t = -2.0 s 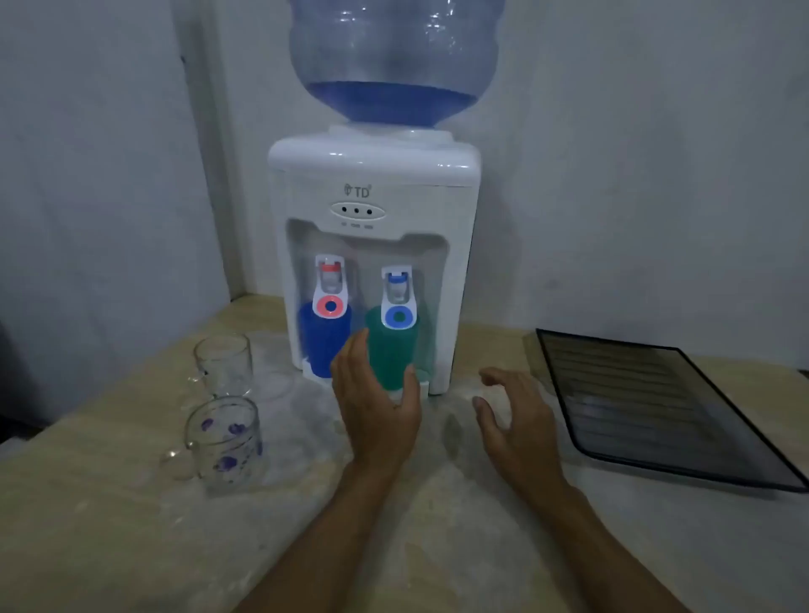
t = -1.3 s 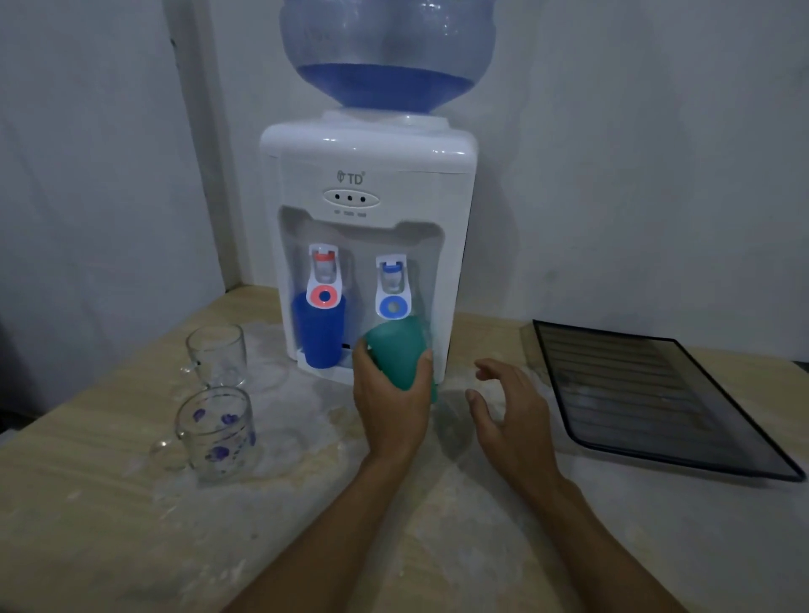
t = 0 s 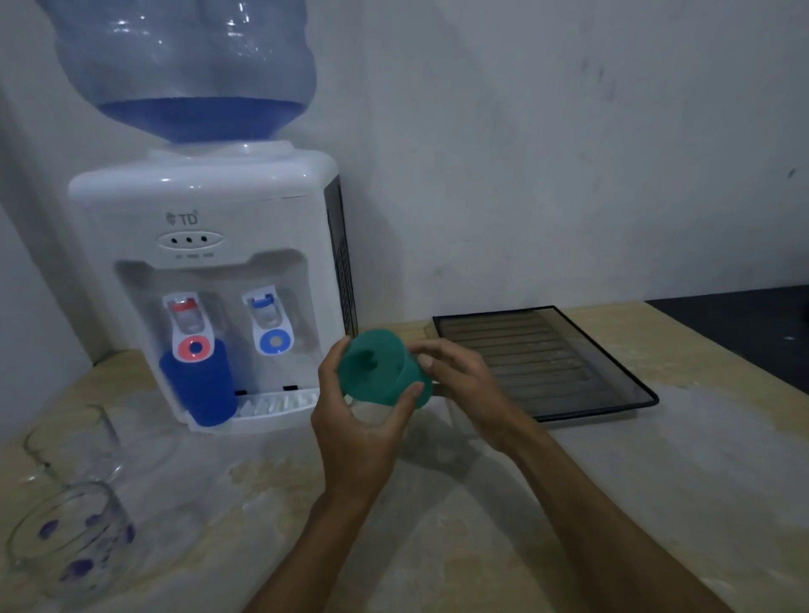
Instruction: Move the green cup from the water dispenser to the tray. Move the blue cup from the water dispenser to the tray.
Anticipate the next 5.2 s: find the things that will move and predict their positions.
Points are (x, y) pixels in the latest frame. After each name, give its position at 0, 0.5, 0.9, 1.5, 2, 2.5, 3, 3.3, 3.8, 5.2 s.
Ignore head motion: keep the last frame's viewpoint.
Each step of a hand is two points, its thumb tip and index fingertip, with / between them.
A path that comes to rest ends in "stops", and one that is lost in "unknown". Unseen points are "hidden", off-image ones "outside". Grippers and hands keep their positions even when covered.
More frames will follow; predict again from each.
green plastic cup: (383, 369) (463, 338) (537, 316) (559, 326) (514, 300) (520, 304) stops
blue plastic cup: (201, 383) (201, 383) (201, 383) (201, 383) (201, 383) (201, 383) (201, 383) (201, 383) (201, 383) (264, 397)
left hand: (419, 387)/(357, 335) (499, 353)/(439, 301) (458, 328)/(434, 320) (449, 341)/(435, 338) (449, 341)/(435, 339) (447, 343)/(437, 341) (435, 345)/(430, 345) (421, 365)/(420, 357) (278, 397)/(278, 396) (275, 371)/(217, 383)
right hand: (420, 356)/(404, 352) (460, 379)/(466, 327) (524, 335)/(542, 310) (558, 328)/(596, 316) (507, 303)/(526, 268) (508, 308)/(535, 269) (492, 340)/(518, 303) (472, 374)/(482, 343) (338, 403)/(338, 379) (361, 405)/(359, 379)

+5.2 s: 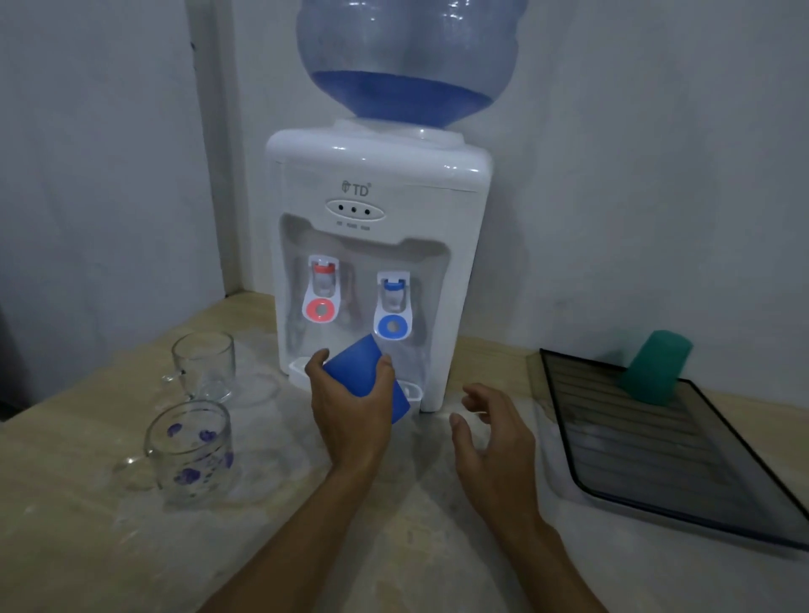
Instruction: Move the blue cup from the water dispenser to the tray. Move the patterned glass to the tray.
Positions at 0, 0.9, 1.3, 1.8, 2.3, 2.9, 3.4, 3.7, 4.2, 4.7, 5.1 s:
blue plastic cup: (364, 375) (460, 416) (585, 367) (656, 391) (684, 401) (696, 406) (684, 402) stops
glass mug with purple pattern: (192, 450) (192, 450) (192, 450) (192, 450) (192, 450) (192, 450) (192, 450) (192, 450) (192, 450) (206, 438) (254, 423)
left hand: (384, 355)/(329, 348) (487, 395)/(442, 376) (627, 360)/(564, 330) (649, 375)/(621, 351) (584, 350)/(568, 371) (575, 414)/(546, 402) (579, 408)/(547, 401) (576, 403)/(546, 406) (452, 420)/(429, 378) (240, 466)/(201, 390) (298, 453)/(251, 374)
right hand: (457, 418)/(464, 391) (560, 423)/(565, 397) (634, 394)/(638, 373) (678, 392)/(660, 372) (682, 391)/(694, 384) (667, 399)/(734, 381) (656, 396)/(738, 378) (656, 414)/(723, 393) (474, 421)/(494, 390) (405, 461)/(414, 425) (418, 458)/(423, 431)

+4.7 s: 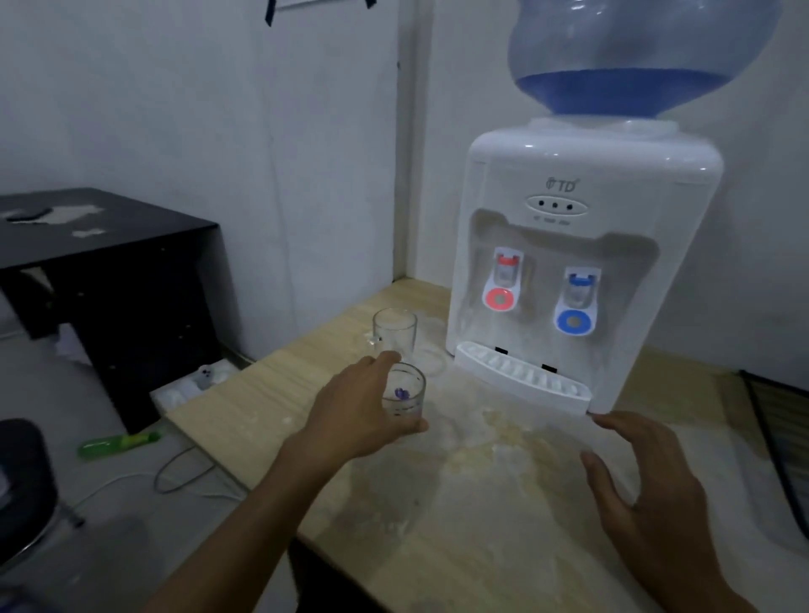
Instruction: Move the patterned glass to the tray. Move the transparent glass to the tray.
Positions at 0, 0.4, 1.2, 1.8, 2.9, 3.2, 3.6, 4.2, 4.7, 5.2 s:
glass mug with purple pattern: (401, 396) (443, 391) (741, 379) outside outside outside stops
left hand: (433, 423)/(400, 356) (486, 423)/(443, 348) outside/(753, 329) (720, 399)/(722, 418) (727, 416)/(734, 428) (735, 412)/(738, 428) (733, 412)/(736, 430) (732, 418)/(737, 430) (733, 422)/(739, 434) (660, 419)/(669, 416)
right hand: (592, 454)/(597, 423) (598, 456)/(608, 430) (765, 407)/(714, 376) outside outside (778, 385)/outside (790, 347)/outside outside outside (673, 401)/(686, 378)

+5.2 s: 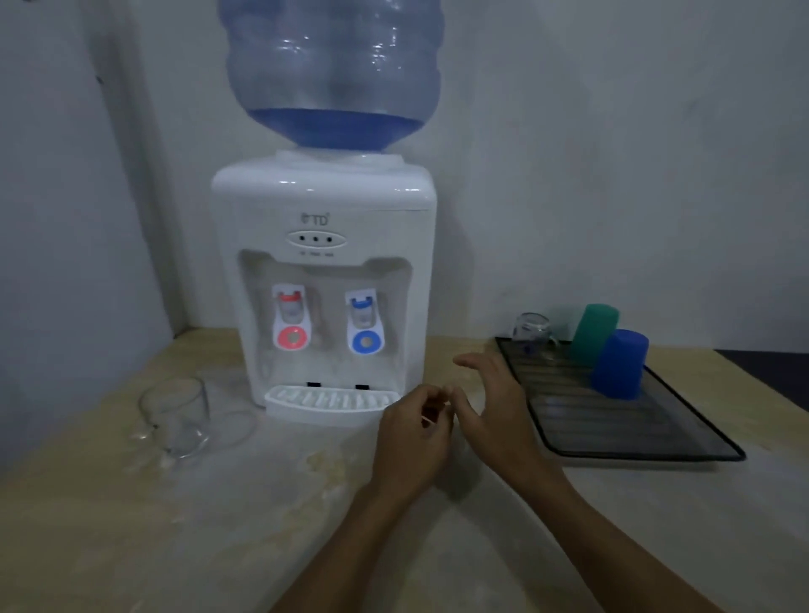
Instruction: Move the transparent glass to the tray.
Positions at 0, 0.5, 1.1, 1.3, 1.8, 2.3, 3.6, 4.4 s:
plain transparent glass mug: (177, 417) (177, 417) (177, 417) (177, 417) (180, 409) (174, 417) (512, 401) (604, 374)
left hand: (448, 404)/(454, 398) (343, 421)/(343, 415) (202, 387)/(132, 373) (195, 401)/(90, 399) (213, 419)/(158, 400) (217, 416)/(151, 406) (551, 425)/(502, 368) (625, 350)/(587, 318)
right hand: (453, 385)/(457, 363) (385, 413)/(390, 385) (400, 415)/(406, 390) (397, 419)/(402, 392) (396, 433)/(395, 408) (423, 446)/(419, 419) (562, 380)/(557, 364) (637, 355)/(593, 348)

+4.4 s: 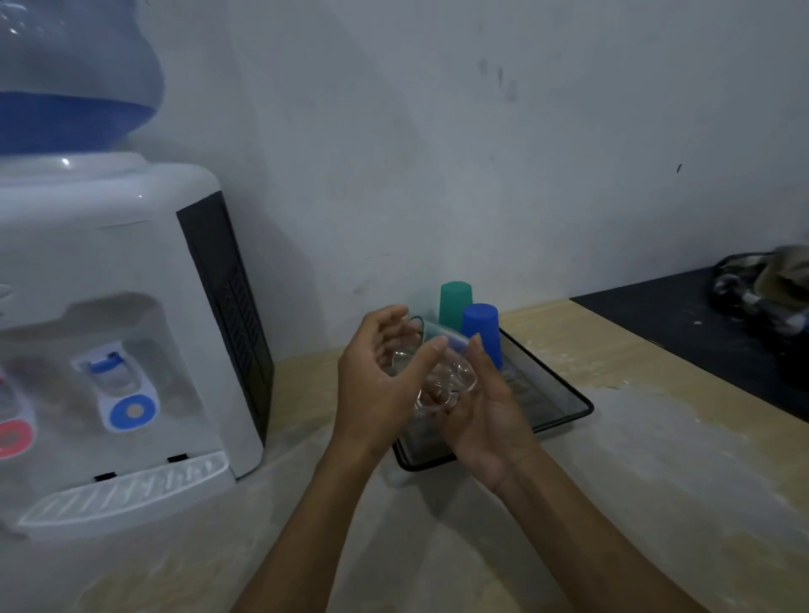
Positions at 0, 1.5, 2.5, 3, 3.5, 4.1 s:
blue plastic cup: (482, 332) (482, 332) (482, 332) (478, 340) (478, 338) (462, 339)
plain transparent glass mug: (432, 370) (402, 359) stops
left hand: (442, 339)/(407, 309) (342, 387)/(343, 392) (343, 388)/(345, 391) (342, 389)/(346, 393) stops
right hand: (466, 338)/(429, 339) (398, 378)/(392, 333) (402, 372)/(386, 331) (471, 346)/(470, 304) (478, 345)/(472, 300) (432, 379)/(451, 331)

